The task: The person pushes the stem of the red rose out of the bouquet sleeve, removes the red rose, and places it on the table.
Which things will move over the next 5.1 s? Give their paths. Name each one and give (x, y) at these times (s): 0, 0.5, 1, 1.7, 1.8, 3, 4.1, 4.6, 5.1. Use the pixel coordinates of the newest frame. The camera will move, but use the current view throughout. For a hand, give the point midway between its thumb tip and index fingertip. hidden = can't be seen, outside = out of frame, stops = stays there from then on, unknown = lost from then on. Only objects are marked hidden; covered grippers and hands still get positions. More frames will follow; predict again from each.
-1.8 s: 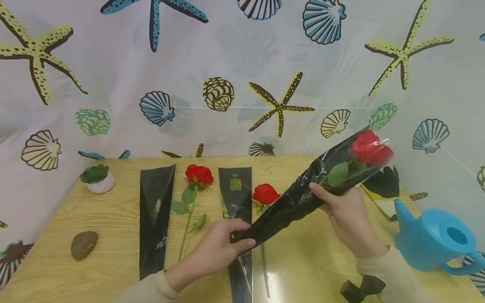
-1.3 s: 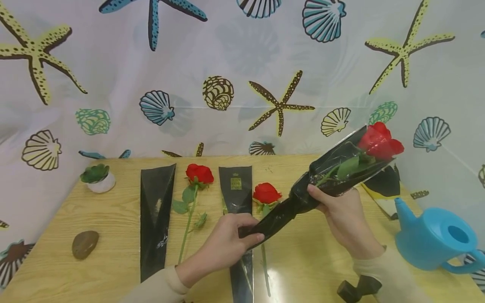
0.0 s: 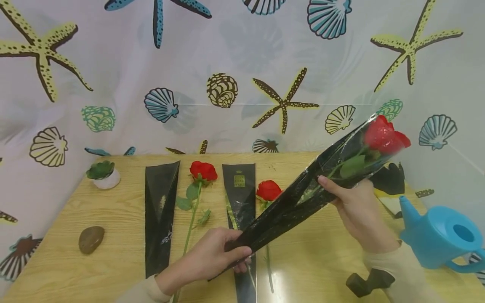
red rose with stem: (349, 165) (357, 164) (358, 159) (350, 156) (349, 155) (311, 173) (319, 176) (314, 172) (316, 164)
black plastic bouquet sleeve: (303, 198) (305, 196) (303, 199) (295, 209) (296, 209) (275, 222) (272, 227) stops
left hand: (239, 242) (239, 237) (243, 242) (236, 243) (239, 246) (249, 249) (239, 255) (238, 255) (243, 249)
right hand: (308, 166) (308, 166) (305, 168) (300, 165) (299, 166) (278, 180) (289, 174) (278, 183) (274, 186)

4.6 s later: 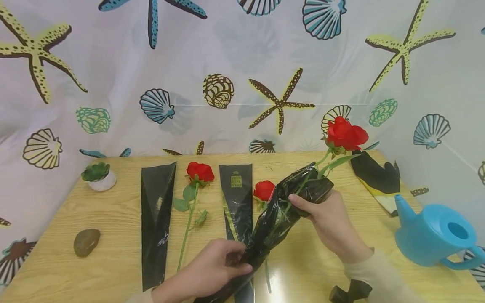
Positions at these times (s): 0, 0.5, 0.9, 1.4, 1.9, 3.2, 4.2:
red rose with stem: (311, 173) (313, 165) (334, 152) (331, 149) (331, 144) (343, 151) (354, 157)
black plastic bouquet sleeve: (269, 229) (269, 227) (272, 222) (270, 224) (272, 226) (274, 231) (189, 208)
left hand: (235, 256) (240, 251) (237, 249) (237, 246) (238, 247) (247, 248) (177, 205)
right hand: (275, 184) (271, 186) (287, 173) (277, 181) (279, 179) (323, 147) (341, 147)

